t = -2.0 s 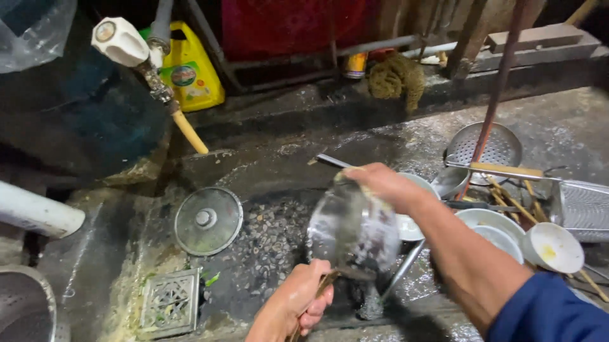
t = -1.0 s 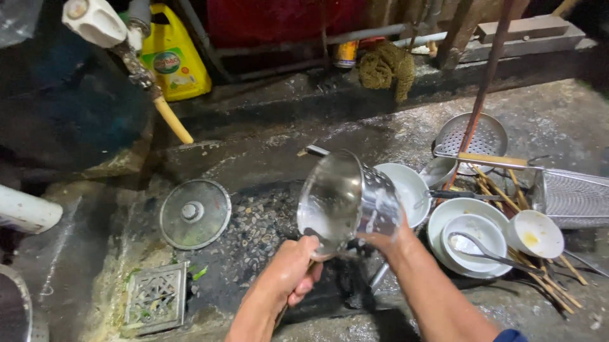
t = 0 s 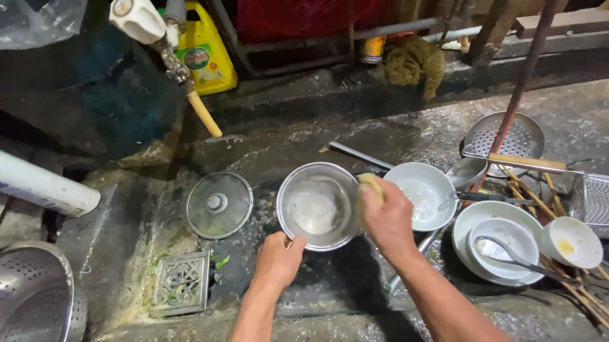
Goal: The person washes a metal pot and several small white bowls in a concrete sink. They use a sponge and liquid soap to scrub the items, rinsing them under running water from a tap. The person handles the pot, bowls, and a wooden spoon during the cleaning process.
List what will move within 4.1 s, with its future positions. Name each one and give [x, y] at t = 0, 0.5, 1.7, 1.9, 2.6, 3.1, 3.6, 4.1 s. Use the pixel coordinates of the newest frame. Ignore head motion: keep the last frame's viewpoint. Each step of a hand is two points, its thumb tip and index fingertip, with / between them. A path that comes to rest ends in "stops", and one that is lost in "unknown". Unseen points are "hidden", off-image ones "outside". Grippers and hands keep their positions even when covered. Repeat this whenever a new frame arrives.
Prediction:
steel saucepan with gold handle: [320, 206] [324, 236] [326, 235] [326, 238] [328, 241] [328, 241] [321, 237] [327, 246]
yellow sponge: [370, 187] [317, 250] [310, 272] [313, 276] [333, 203] [331, 267] [317, 284] [349, 228]
left hand: [301, 238]/[296, 255] [297, 260]/[286, 272] [297, 274]/[295, 287] [295, 279]/[295, 283] [302, 278]/[292, 278] [303, 293]/[296, 277] [305, 296]/[308, 292] [294, 295]/[298, 295]
right hand: [366, 189]/[365, 179] [329, 259]/[332, 255] [313, 270]/[321, 274] [324, 275]/[326, 280] [346, 220]/[347, 211] [346, 276]/[349, 269] [332, 282]/[324, 279] [363, 235]/[359, 235]

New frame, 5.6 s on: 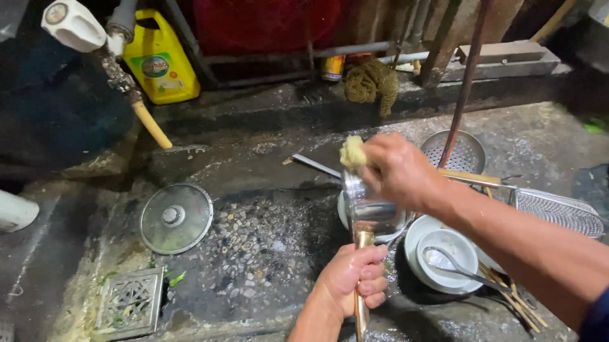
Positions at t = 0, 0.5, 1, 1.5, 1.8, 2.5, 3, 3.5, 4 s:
steel saucepan with gold handle: [373, 204] [319, 197] [301, 205] [272, 182] [268, 173] [225, 182] stops
yellow sponge: [353, 153] [331, 170] [323, 150] [313, 213] [336, 216] outside [607, 254] outside [481, 243]
tiny white bowl: [499, 249] [499, 249] [499, 249] [499, 249] [499, 249] [499, 249] [499, 249] [499, 249] [488, 239]
left hand: [391, 250]/[365, 263] [350, 242]/[326, 262] [332, 277]/[305, 291] [300, 252]/[280, 260] [280, 232]/[272, 233] [232, 227]/[220, 228] [280, 216]/[274, 204] [417, 273]/[409, 284] [381, 266]/[379, 275]
right hand: [359, 169]/[360, 167] [348, 187]/[333, 165] [328, 167]/[320, 158] [293, 215]/[267, 203] [335, 214]/[335, 213] outside [605, 249]/[590, 242] outside [479, 261]/[494, 262]

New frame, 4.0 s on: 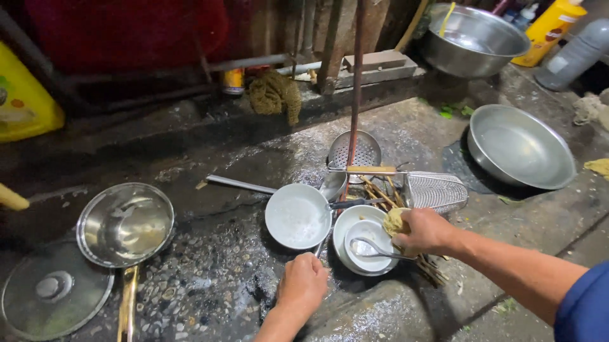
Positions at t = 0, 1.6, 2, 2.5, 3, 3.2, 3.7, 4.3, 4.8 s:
yellow sponge: [396, 224] hidden [249, 263] [209, 281] [217, 286] [220, 289] [259, 256] [248, 251] [252, 269]
tiny white bowl: [400, 219] hidden [253, 269] [241, 285] [230, 300] [227, 304] [224, 279] [235, 274] [218, 260]
left hand: [321, 270]/[322, 279] [341, 206]/[351, 208] [229, 233]/[262, 241] [201, 261]/[215, 266] [236, 278]/[241, 284] [207, 273]/[228, 290] [206, 283]/[202, 279] [249, 290]/[247, 300] [225, 280]/[231, 282]
right hand: [397, 240]/[408, 237] [309, 247]/[306, 246] [245, 271]/[261, 262] [201, 293]/[214, 300] [217, 331]/[225, 329] [215, 310]/[213, 302] [247, 266]/[250, 244] [231, 257]/[234, 253] [246, 277]/[247, 279]

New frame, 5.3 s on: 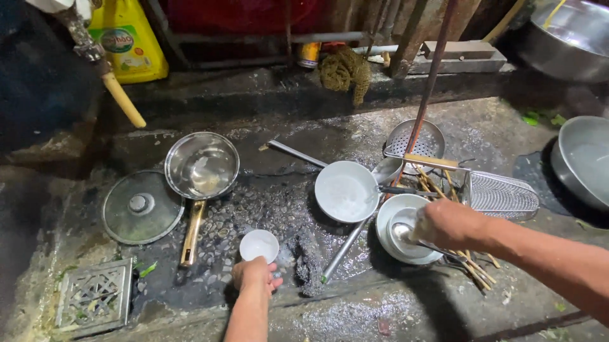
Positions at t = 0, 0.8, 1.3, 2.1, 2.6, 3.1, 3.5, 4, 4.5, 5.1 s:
yellow sponge: [422, 223] [395, 193] [447, 222] [449, 214] [470, 216] [499, 219] [450, 197] [422, 193] [417, 218] [416, 211]
metal spoon: [417, 239] [380, 192] [368, 198] stops
brown wooden spoon: hidden hidden hidden hidden hidden [473, 217] [417, 201] [307, 184] [332, 190] [332, 190]
left hand: [261, 265]/[255, 265] [277, 248]/[274, 259] [280, 248]/[280, 258] [287, 248]/[293, 257] [283, 252]/[288, 259] [299, 234]/[307, 246] [389, 218]/[392, 220] [324, 187]/[318, 194] [364, 212]/[363, 220] [388, 227]/[389, 222]
right hand: [409, 236]/[425, 239] [397, 203]/[399, 198] [445, 228]/[445, 230] [451, 213]/[459, 218] [462, 210]/[461, 216] [503, 225]/[509, 224] [458, 213]/[464, 211] [419, 215]/[416, 198] [426, 228]/[424, 218] [419, 220]/[421, 210]

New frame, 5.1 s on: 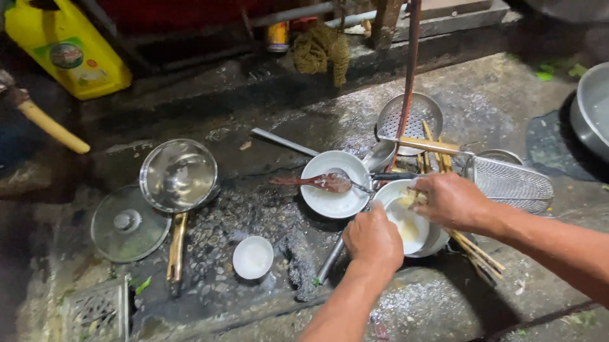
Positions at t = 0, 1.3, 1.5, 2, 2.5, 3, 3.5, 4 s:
yellow sponge: [411, 198] [277, 260] [277, 258] [277, 254] [284, 238] [277, 252] [283, 220] [276, 223]
white rice bowl: [406, 226] [281, 258] [279, 273] [282, 270] [276, 259] [253, 247] [279, 259] [294, 261]
left hand: [380, 220]/[381, 214] [250, 242]/[266, 245] [248, 247]/[257, 246] [254, 246]/[266, 251] [264, 258]/[271, 240] [243, 263]/[235, 238] [278, 260]/[293, 249] [273, 251]/[288, 249]
right hand: [415, 208]/[417, 196] [277, 270]/[284, 270] [278, 264]/[282, 271] [271, 263]/[268, 259] [280, 245]/[283, 240] [265, 253]/[267, 259] [276, 223]/[273, 221] [268, 219]/[268, 221]

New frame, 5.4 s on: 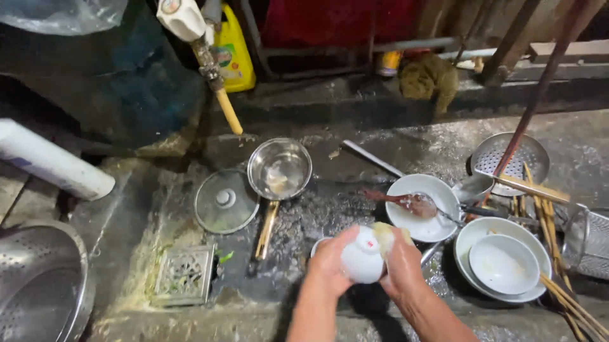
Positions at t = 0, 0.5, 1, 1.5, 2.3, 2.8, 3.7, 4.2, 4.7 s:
yellow sponge: [388, 236] [373, 231] [371, 226] [381, 230] [383, 250] [417, 271] [426, 259] [382, 267] [522, 235]
white rice bowl: [363, 255] [349, 253] [347, 248] [350, 251] [359, 227] [399, 241] [383, 255] [376, 267] [334, 249]
left hand: [357, 229]/[360, 234] [347, 230]/[356, 224] [354, 228]/[355, 227] [339, 225]/[351, 227] [375, 234]/[360, 245] [401, 263]/[400, 263] [375, 240]/[373, 244] [366, 238]/[368, 250] [318, 253]/[315, 240]
right hand: [376, 231]/[377, 227] [374, 220]/[371, 224] [366, 219]/[365, 223] [374, 219]/[372, 226] [384, 234]/[387, 248] [424, 230]/[415, 249] [413, 255]/[416, 267] [396, 280]/[396, 273] [511, 242]/[514, 233]

